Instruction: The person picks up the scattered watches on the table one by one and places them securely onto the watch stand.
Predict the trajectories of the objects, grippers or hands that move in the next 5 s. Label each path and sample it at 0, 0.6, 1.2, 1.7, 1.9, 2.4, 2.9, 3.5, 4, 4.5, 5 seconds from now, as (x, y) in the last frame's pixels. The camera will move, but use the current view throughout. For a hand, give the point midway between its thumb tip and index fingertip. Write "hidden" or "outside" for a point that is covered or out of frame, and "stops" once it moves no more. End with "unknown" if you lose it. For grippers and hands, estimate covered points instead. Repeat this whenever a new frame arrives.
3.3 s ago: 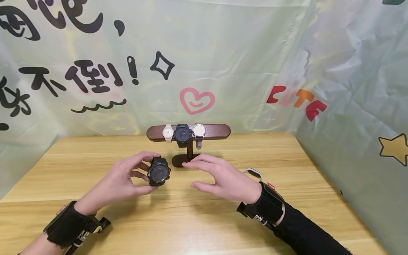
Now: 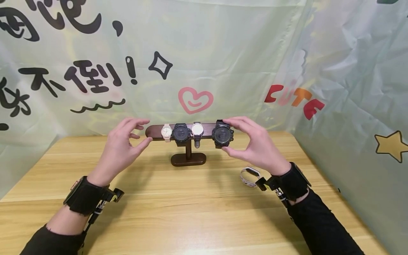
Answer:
large black digital sports watch: (222, 135) (230, 130) (236, 127) (232, 130) (228, 130) (219, 127) (215, 129) stops
right hand: (226, 136) (235, 132) (240, 129) (236, 131) (232, 131) (223, 129) (219, 130) (217, 131) (217, 131) (219, 131) (231, 131)

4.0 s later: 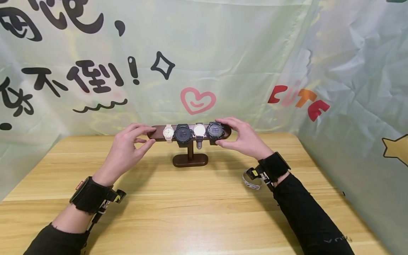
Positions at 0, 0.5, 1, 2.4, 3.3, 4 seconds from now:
left hand: (156, 135) (156, 135) (156, 135) (165, 142) (169, 145) (171, 147)
right hand: (220, 132) (221, 132) (234, 132) (268, 179) (265, 180) (257, 177)

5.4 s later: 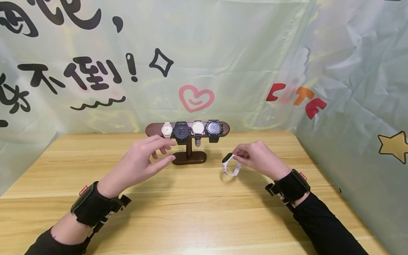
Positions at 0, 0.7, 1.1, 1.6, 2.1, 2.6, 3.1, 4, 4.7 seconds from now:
white fitness band with black screen: (231, 164) (223, 164) (217, 166) (208, 164) (192, 165) (186, 163) (184, 162) (157, 139) (139, 129)
left hand: (178, 153) (183, 162) (185, 163) (189, 165) (191, 166) (190, 165) (189, 165) (161, 141) (142, 130)
right hand: (238, 159) (230, 159) (226, 160) (217, 159) (201, 159) (194, 156) (192, 154) (202, 141) (228, 125)

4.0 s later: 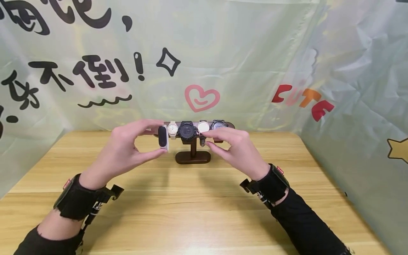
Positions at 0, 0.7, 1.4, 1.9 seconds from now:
white fitness band with black screen: (163, 137) (145, 127) (150, 131) (154, 130)
left hand: (167, 140) (149, 129) (153, 132) (158, 132)
right hand: (208, 141) (234, 125) (235, 131) (235, 131)

